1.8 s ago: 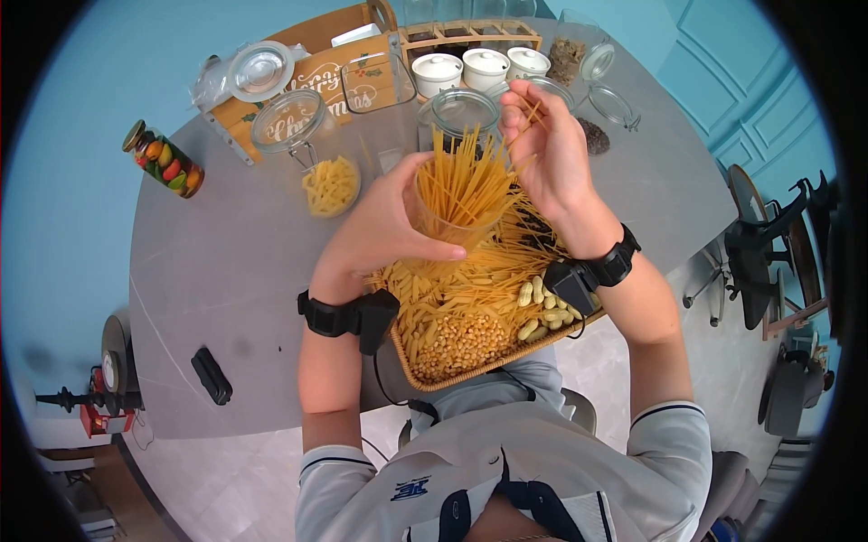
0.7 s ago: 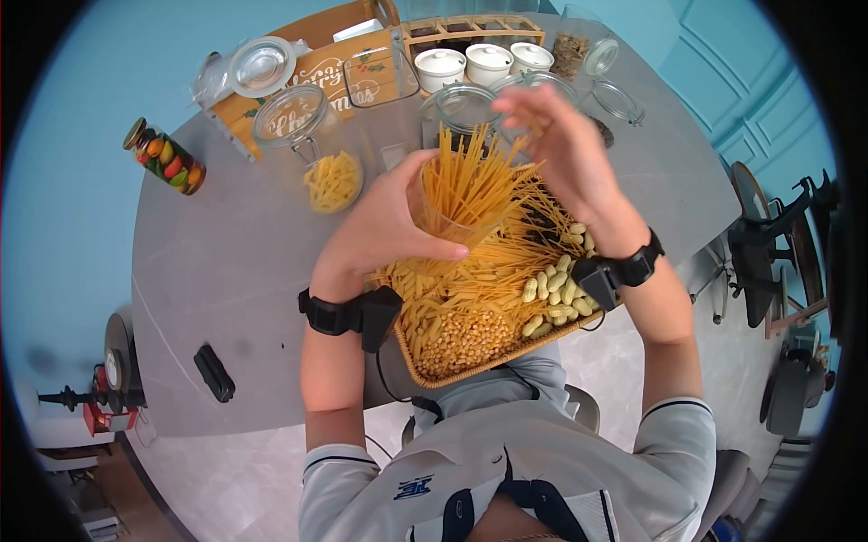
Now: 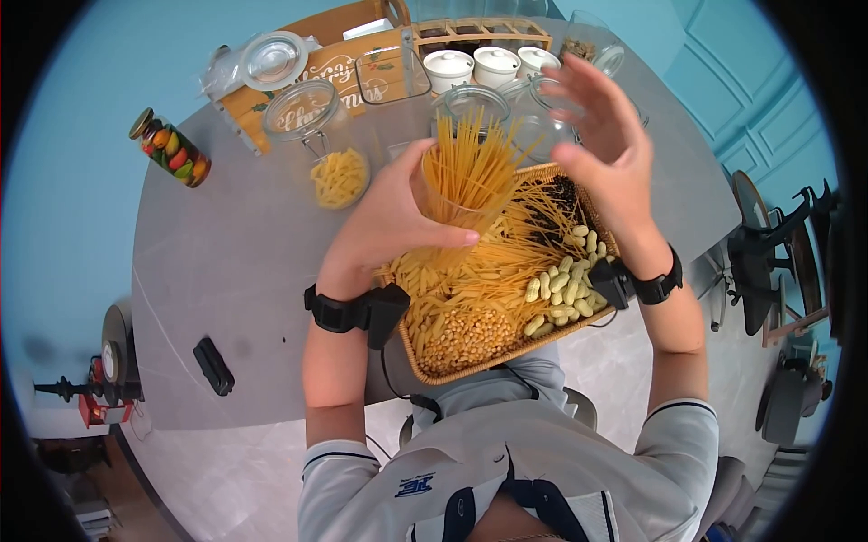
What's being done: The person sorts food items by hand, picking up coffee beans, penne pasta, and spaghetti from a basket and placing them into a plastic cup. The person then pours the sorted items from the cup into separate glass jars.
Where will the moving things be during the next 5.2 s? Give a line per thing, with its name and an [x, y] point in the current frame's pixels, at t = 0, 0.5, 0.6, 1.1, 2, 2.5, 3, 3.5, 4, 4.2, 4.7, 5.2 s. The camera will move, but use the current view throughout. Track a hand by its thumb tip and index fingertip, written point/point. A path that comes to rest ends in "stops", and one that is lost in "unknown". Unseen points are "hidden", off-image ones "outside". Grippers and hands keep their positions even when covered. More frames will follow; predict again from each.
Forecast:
clear plastic cup: [458, 203] [504, 140] [512, 123] [487, 75] [454, 45] [461, 48] [455, 54] [458, 61] [473, 67] [485, 71] [491, 77] [480, 73]
large bunch of spaghetti: [468, 173] [501, 110] [499, 97] [460, 79] [442, 59] [448, 64] [434, 66] [433, 68] [443, 74] [453, 77] stops
left hand: [475, 236]/[446, 144] [512, 141]/[397, 51] [438, 47]/[360, 5] [374, 1]/[403, 20] [364, 18]/[398, 37] [376, 17]/[414, 40] [345, 2]/[408, 31] outside/[409, 15] [392, 4]/[416, 12] [398, 8]/[419, 12] [384, 34]/[388, 25] [387, 47]/[388, 42]
right hand: [520, 178]/[544, 82] [488, 186]/[516, 95] [494, 162]/[515, 74] [484, 114]/[483, 37] [473, 70]/[464, 29] [481, 74]/[457, 4] [466, 82]/[453, 9] [463, 92]/[463, 15] [476, 108]/[480, 24] [490, 117]/[491, 28] [493, 125]/[496, 37] [484, 119]/[486, 34]

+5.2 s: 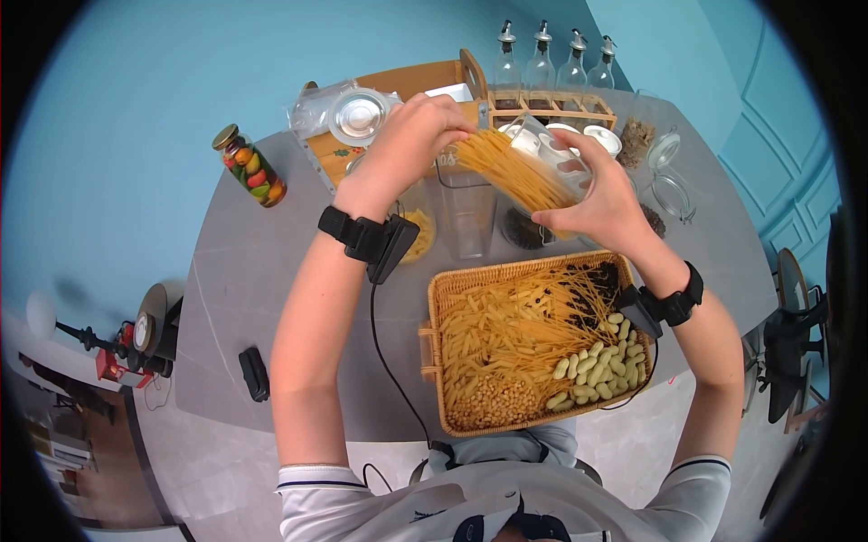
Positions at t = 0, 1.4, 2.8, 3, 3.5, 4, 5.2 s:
clear plastic cup: [542, 172] [548, 177] [635, 271] [643, 264] [585, 180] [525, 162] [513, 145]
large bunch of spaghetti: [515, 176] [510, 179] [571, 249] [577, 247] [546, 182] [513, 171] [471, 177]
penne piece: hidden [463, 127] [619, 177] [529, 245] hidden hidden hidden
left hand: [466, 134]/[466, 129] [445, 117]/[465, 109] [579, 161]/[609, 152] [507, 248]/[520, 235] [430, 138]/[439, 125] [460, 84]/[491, 104] [429, 75]/[487, 111]
right hand: [540, 217]/[553, 133] [544, 219]/[557, 136] [616, 317]/[651, 226] [623, 314]/[654, 228] [583, 223]/[591, 139] [527, 186]/[541, 122] [501, 154]/[529, 120]

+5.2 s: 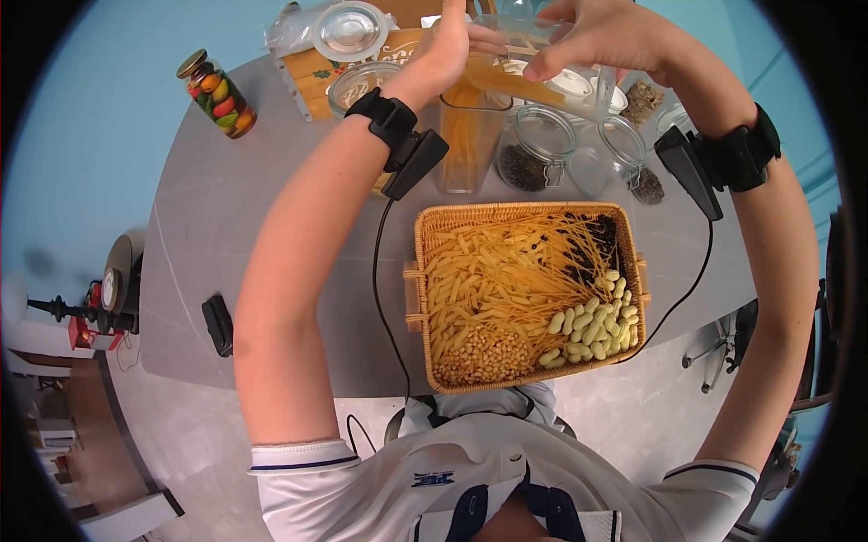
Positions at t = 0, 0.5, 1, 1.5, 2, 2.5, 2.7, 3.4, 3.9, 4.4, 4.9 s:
clear plastic cup: [545, 70] [546, 58] [554, 33] [561, 41] [564, 37] [616, 53] [647, 68] [692, 103] [698, 118] [671, 162] [653, 241]
tall square clear container: [469, 133] [469, 133] [469, 133] [469, 133] [469, 133] [471, 125] [471, 125] [488, 89] [482, 106] [464, 118] [467, 127]
large bunch of spaghetti: [481, 102] [469, 144] [469, 144] [469, 144] [469, 144] [476, 148] [479, 149] [500, 122] [486, 143] [464, 147] [464, 157]
left hand: outside/[499, 39] outside/[497, 39] outside/[497, 30] outside/[503, 14] [469, 54]/[465, 41] [490, 131]/[481, 43] [481, 135]/[484, 43] [476, 104]/outside [485, 109]/[514, 14] [490, 114]/[476, 39] [469, 131]/[489, 42]
right hand: [536, 76]/[561, 49] [538, 64]/[551, 32] [542, 53]/[546, 12] [554, 55]/[556, 5] [576, 30]/[559, 7] [635, 41]/[612, 24] [683, 65]/[641, 33] [725, 81]/[684, 43] [724, 101]/[694, 66] [711, 181]/[660, 138] [667, 283]/[655, 213]

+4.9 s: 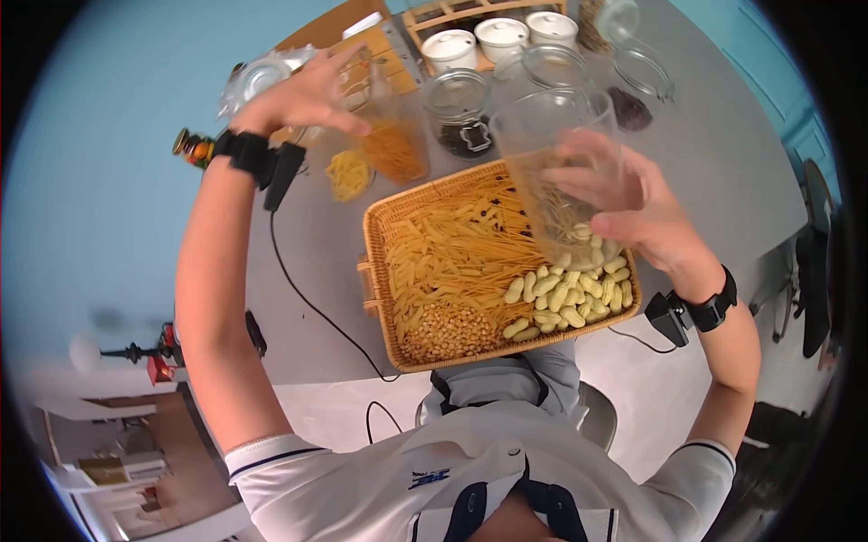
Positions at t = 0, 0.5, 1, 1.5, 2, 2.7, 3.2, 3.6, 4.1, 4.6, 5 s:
clear plastic cup: [560, 173] [624, 215] [626, 200] [358, 222] [366, 206] [378, 210] [392, 214] [401, 229] [403, 232] [412, 225] [409, 226]
small bunch of spaghetti: hidden hidden hidden hidden [504, 240] [505, 214] [514, 187] [504, 153] [495, 107] [438, 196] [415, 225]
left hand: [358, 132]/[357, 43] [365, 142]/[378, 45] [473, 245]/[439, 89] [384, 252]/[344, 173] [380, 245]/[355, 154] [389, 241]/[368, 156] [405, 250]/[390, 160] [413, 272]/[409, 173] [408, 276]/[415, 179] [413, 267]/[421, 178] [411, 272]/[421, 176]
right hand: [588, 224]/[564, 137] [629, 279]/[616, 176] [614, 259]/[636, 147] [484, 253]/[486, 215] [503, 259]/[504, 243] [494, 221]/[502, 223] [504, 179]/[504, 184] [512, 110]/[499, 117] [506, 72]/[492, 75] [434, 206]/[433, 187] [428, 182]/[424, 167]

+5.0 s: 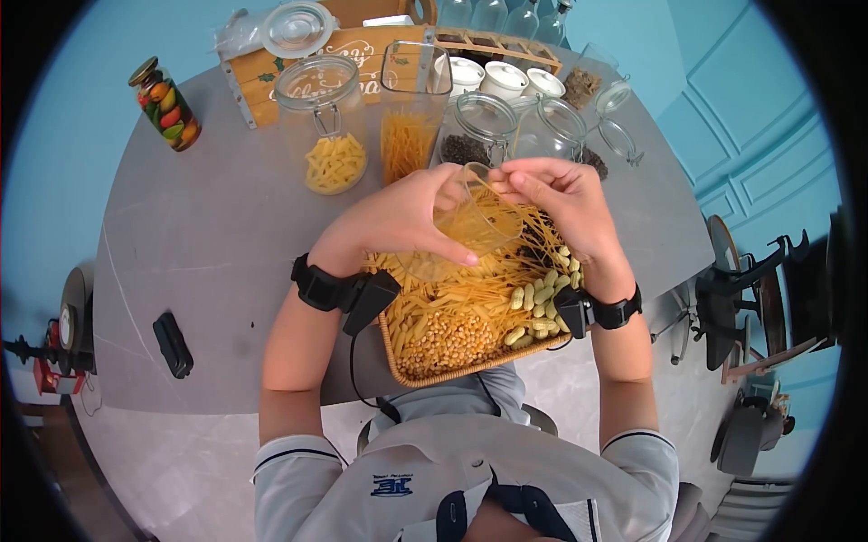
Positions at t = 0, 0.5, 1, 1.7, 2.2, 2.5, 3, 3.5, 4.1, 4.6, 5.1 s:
clear plastic cup: [461, 221] [460, 220] [455, 237] [435, 203] [409, 178] [421, 189] [422, 191] [425, 193] [434, 210] [444, 226] [423, 191]
small bunch of spaghetti: [468, 221] [463, 227] [458, 243] [437, 223] [415, 198] [425, 209] [428, 210] [431, 211] [441, 226] hidden hidden
small bunch of spaghetti: hidden hidden hidden hidden [515, 222] [511, 223] [512, 216] [525, 193] [558, 174] [487, 192] [447, 199]
left hand: [474, 265]/[468, 177] [469, 265]/[474, 177] [456, 284]/[474, 192] [436, 253]/[442, 161] [412, 231]/[405, 140] [424, 245]/[425, 148] [428, 244]/[423, 151] [431, 241]/[427, 155] [437, 257]/[449, 172] [444, 270]/[468, 184] [428, 238]/[432, 150]
right hand: [511, 180]/[500, 166] [554, 178]/[554, 141] [516, 233]/[513, 215] [542, 206]/[536, 188] [513, 247]/[506, 206] [507, 244]/[501, 213] [503, 226]/[505, 210] [526, 172]/[519, 176] [578, 130]/[564, 132] [511, 169]/[497, 155] [529, 194]/[520, 181]

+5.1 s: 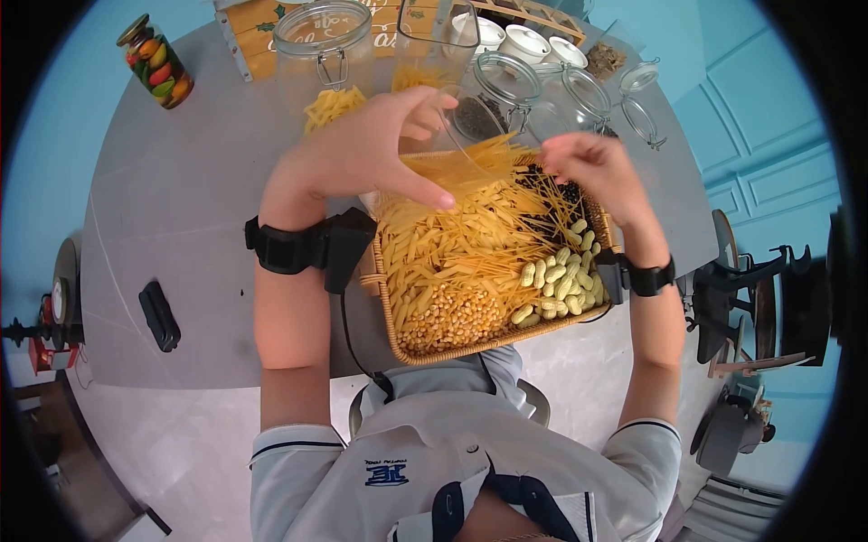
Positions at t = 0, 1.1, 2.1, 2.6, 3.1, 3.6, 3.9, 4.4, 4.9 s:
clear plastic cup: [441, 152] [444, 158] [451, 172] [461, 176] [462, 177] [465, 172] [479, 153] [589, 89] [511, 12]
small bunch of spaghetti: [468, 163] [460, 172] [464, 186] hidden hidden hidden hidden hidden hidden
small bunch of spaghetti: hidden [534, 199] [584, 152] [543, 154] [505, 183] [481, 189] [497, 171] [591, 89] [509, 27]
left hand: [444, 206]/[452, 108] [438, 210]/[449, 112] [453, 219]/[460, 128] [461, 232]/[478, 133] [463, 231]/[481, 133] [469, 231]/[490, 133] [476, 208]/[487, 107] [527, 121]/[473, 41] [426, 38]/[412, 0]
right hand: [553, 166]/[543, 151] [532, 216]/[532, 195] [596, 134]/[589, 110] [543, 150]/[538, 120] [524, 205]/[508, 154] [556, 128]/[517, 119] [565, 169]/[571, 95] [556, 119]/[599, 52] [547, 51]/outside

